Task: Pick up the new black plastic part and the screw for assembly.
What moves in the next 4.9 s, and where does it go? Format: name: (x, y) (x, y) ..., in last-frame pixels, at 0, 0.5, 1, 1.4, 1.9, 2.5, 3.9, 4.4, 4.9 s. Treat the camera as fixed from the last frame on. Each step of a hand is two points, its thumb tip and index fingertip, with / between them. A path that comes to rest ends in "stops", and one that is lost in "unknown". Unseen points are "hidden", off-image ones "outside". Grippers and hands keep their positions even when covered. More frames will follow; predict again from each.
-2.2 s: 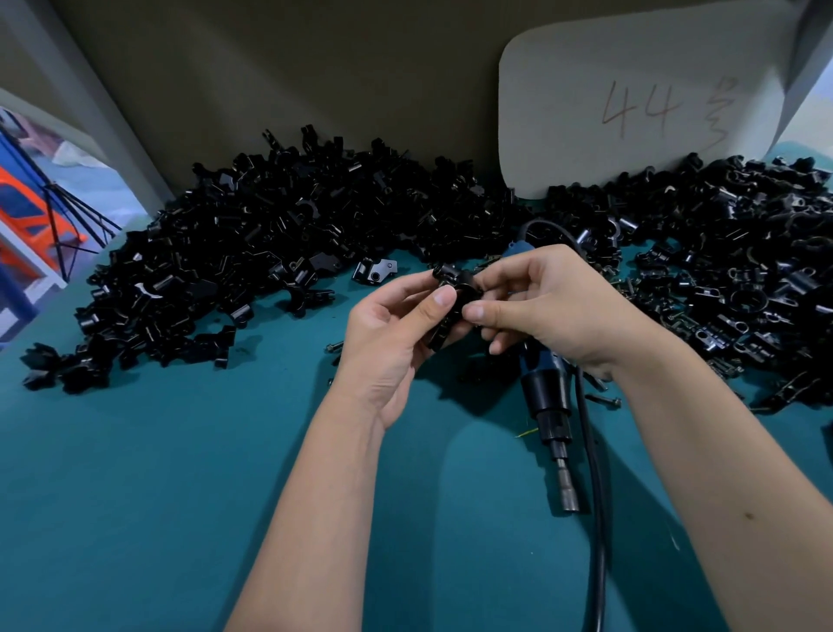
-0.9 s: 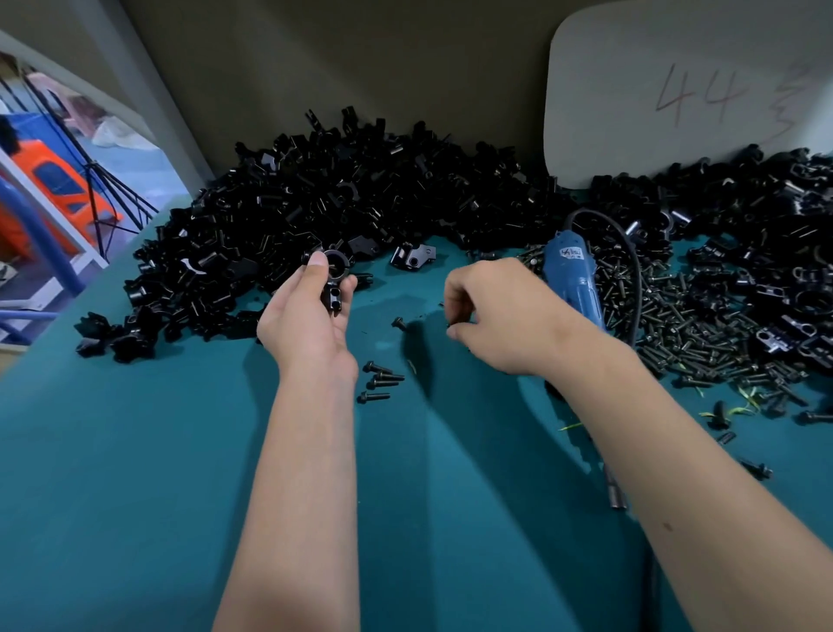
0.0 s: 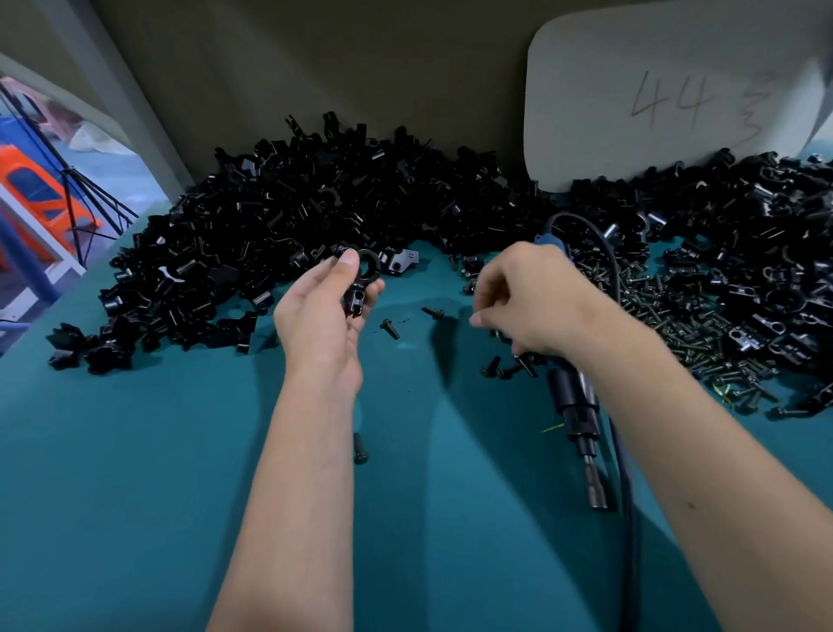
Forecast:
black ring clamp assembly: (359, 278) (314, 276) (351, 275) (474, 291) (479, 297) (381, 285) (444, 291) (443, 310) (448, 307)
left hand: (357, 259)/(351, 261) (308, 259)/(306, 265) (352, 260)/(349, 258) (467, 293)/(466, 276) (474, 301)/(474, 286) (378, 265)/(381, 276) (467, 302)/(463, 283) (440, 258)/(466, 287) (450, 263)/(466, 283)
right hand: (474, 319)/(484, 319) (334, 472)/(343, 419) (416, 334)/(421, 335) (509, 270)/(503, 263) (488, 277)/(482, 274) (481, 331)/(484, 317) (477, 272)/(466, 262) (468, 278)/(457, 271) (468, 278)/(465, 282)

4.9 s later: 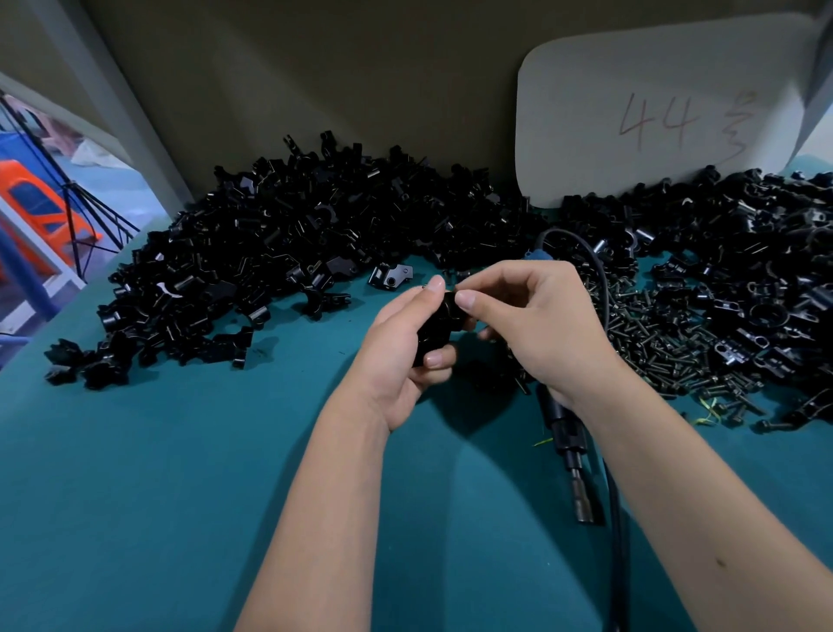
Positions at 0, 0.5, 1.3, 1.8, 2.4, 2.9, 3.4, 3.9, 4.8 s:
black ring clamp assembly: (440, 323) (444, 318) (444, 328) (444, 322) (443, 320) (452, 324) (452, 310) (463, 315) (462, 316)
left hand: (441, 280)/(458, 299) (443, 281)/(455, 302) (446, 288)/(469, 291) (442, 285)/(476, 291) (425, 272)/(473, 294) (444, 291)/(473, 295) (479, 309)/(462, 296) (459, 297)/(468, 272) (469, 298)/(466, 277)
right hand: (459, 295)/(455, 299) (461, 290)/(462, 295) (457, 285)/(457, 295) (458, 285)/(451, 294) (459, 285)/(448, 288) (458, 281)/(464, 293) (467, 290)/(475, 300) (470, 289)/(480, 303) (475, 264)/(493, 306)

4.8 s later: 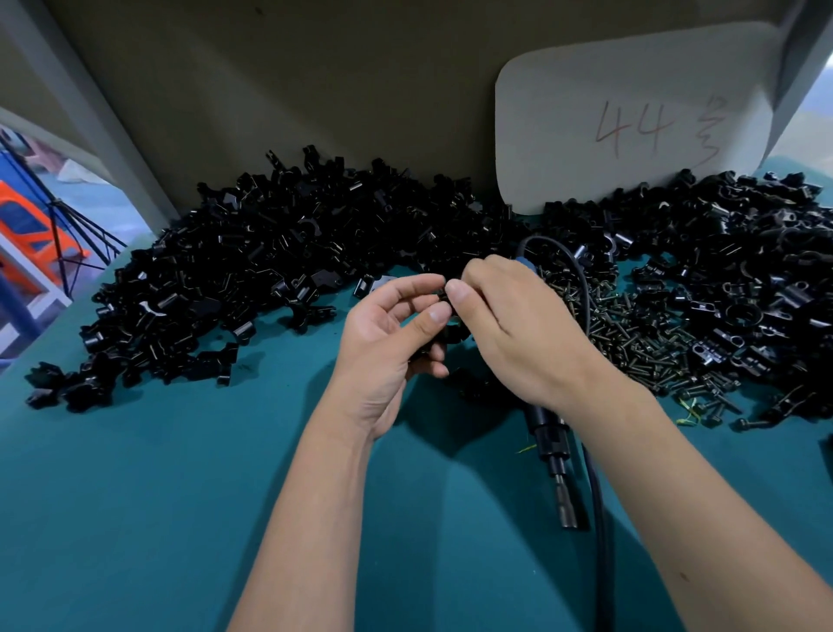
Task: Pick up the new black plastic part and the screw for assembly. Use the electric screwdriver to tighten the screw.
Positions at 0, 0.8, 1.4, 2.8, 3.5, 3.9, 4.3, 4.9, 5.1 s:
blue electric screwdriver: (544, 410) (544, 410) (544, 410) (535, 365) (590, 264) (658, 249) (669, 250) (663, 248) (660, 249)
black ring clamp assembly: (442, 326) (455, 329) (440, 311) (405, 327) (427, 337) (432, 348) (442, 354) stops
dark hex-head screw: hidden hidden (444, 282) (413, 303) (439, 315) (449, 341) (459, 354) hidden hidden
left hand: (448, 308)/(446, 288) (459, 311)/(456, 285) (434, 298)/(440, 280) (406, 291)/(409, 318) (427, 311)/(420, 334) (444, 329)/(423, 344) (454, 338)/(435, 352) (464, 344)/(435, 356) (463, 343)/(436, 354)
right hand: (452, 275)/(473, 316) (450, 273)/(492, 330) (466, 269)/(506, 325) (483, 332)/(559, 306) (589, 205)/(577, 230) (637, 185)/(640, 211) (675, 175)/(672, 204) (645, 194)/(655, 211) (647, 196)/(654, 210)

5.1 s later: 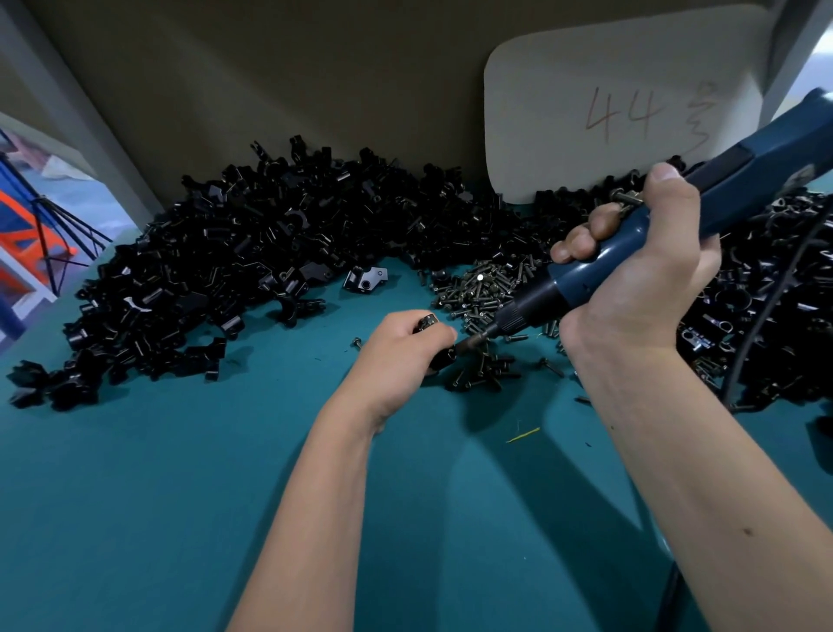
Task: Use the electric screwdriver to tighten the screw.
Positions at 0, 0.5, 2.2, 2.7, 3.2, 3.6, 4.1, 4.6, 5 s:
blue electric screwdriver: (648, 233) (645, 234) (635, 203) hidden hidden hidden hidden hidden hidden
black ring clamp assembly: (435, 344) (436, 346) (453, 357) hidden hidden hidden hidden hidden hidden
left hand: (453, 333)/(426, 345) (455, 329)/(426, 346) (462, 333)/(447, 351) unknown
right hand: (634, 180)/(642, 194) (630, 181)/(637, 198) (624, 127)/(637, 157) unknown

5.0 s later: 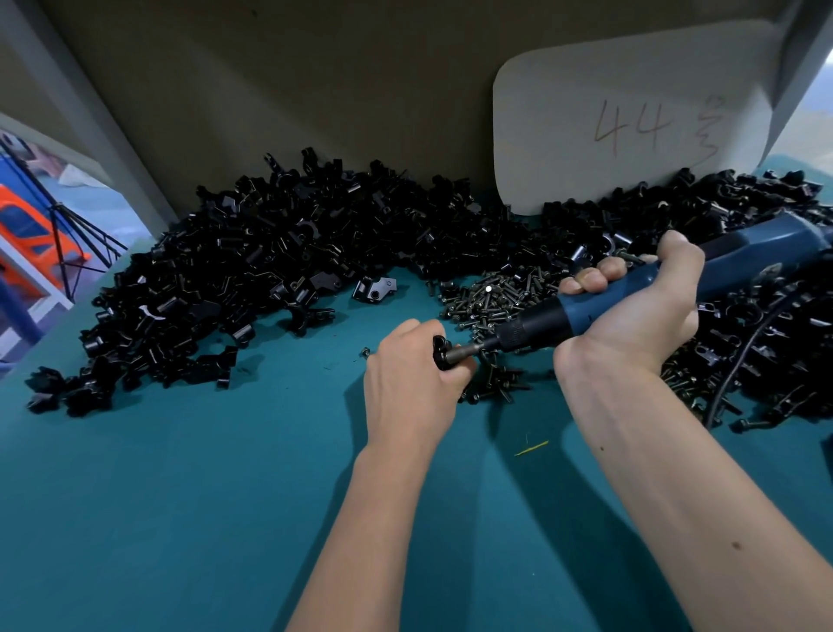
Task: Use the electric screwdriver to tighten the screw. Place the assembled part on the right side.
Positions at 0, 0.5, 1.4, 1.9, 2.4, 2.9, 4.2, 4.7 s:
blue electric screwdriver: hidden hidden hidden (551, 310) (549, 320) (556, 328) (549, 357) (549, 357)

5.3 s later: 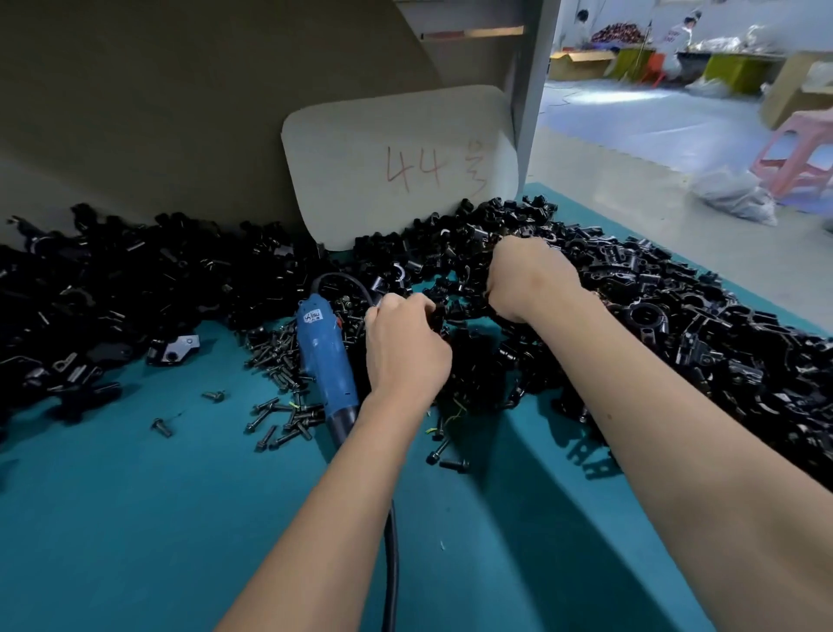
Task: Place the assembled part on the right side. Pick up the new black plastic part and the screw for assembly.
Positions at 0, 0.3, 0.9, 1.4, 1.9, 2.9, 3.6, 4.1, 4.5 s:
black clamp half with flat plate: (174, 348) (174, 348) (174, 348) (174, 348) (184, 346) (251, 365) (225, 370) (194, 370) (216, 363)
small black clamp half: hidden hidden hidden hidden (257, 357) (284, 325) (269, 324) (285, 318) (288, 312)
left hand: (418, 331)/(432, 303) (434, 329)/(436, 314) (416, 312)/(426, 304) (401, 308)/(410, 300) (175, 348)/(138, 336) (248, 390)/(250, 343) (206, 393)/(218, 341) (192, 355)/(181, 355) (206, 365)/(210, 344)
right hand: (508, 290)/(501, 292) (473, 319)/(460, 324) (477, 279)/(467, 282) (446, 274)/(435, 278) (247, 355)/(241, 359) (290, 319)/(278, 306) (283, 355)/(254, 306) (281, 327)/(288, 349) (292, 328)/(273, 306)

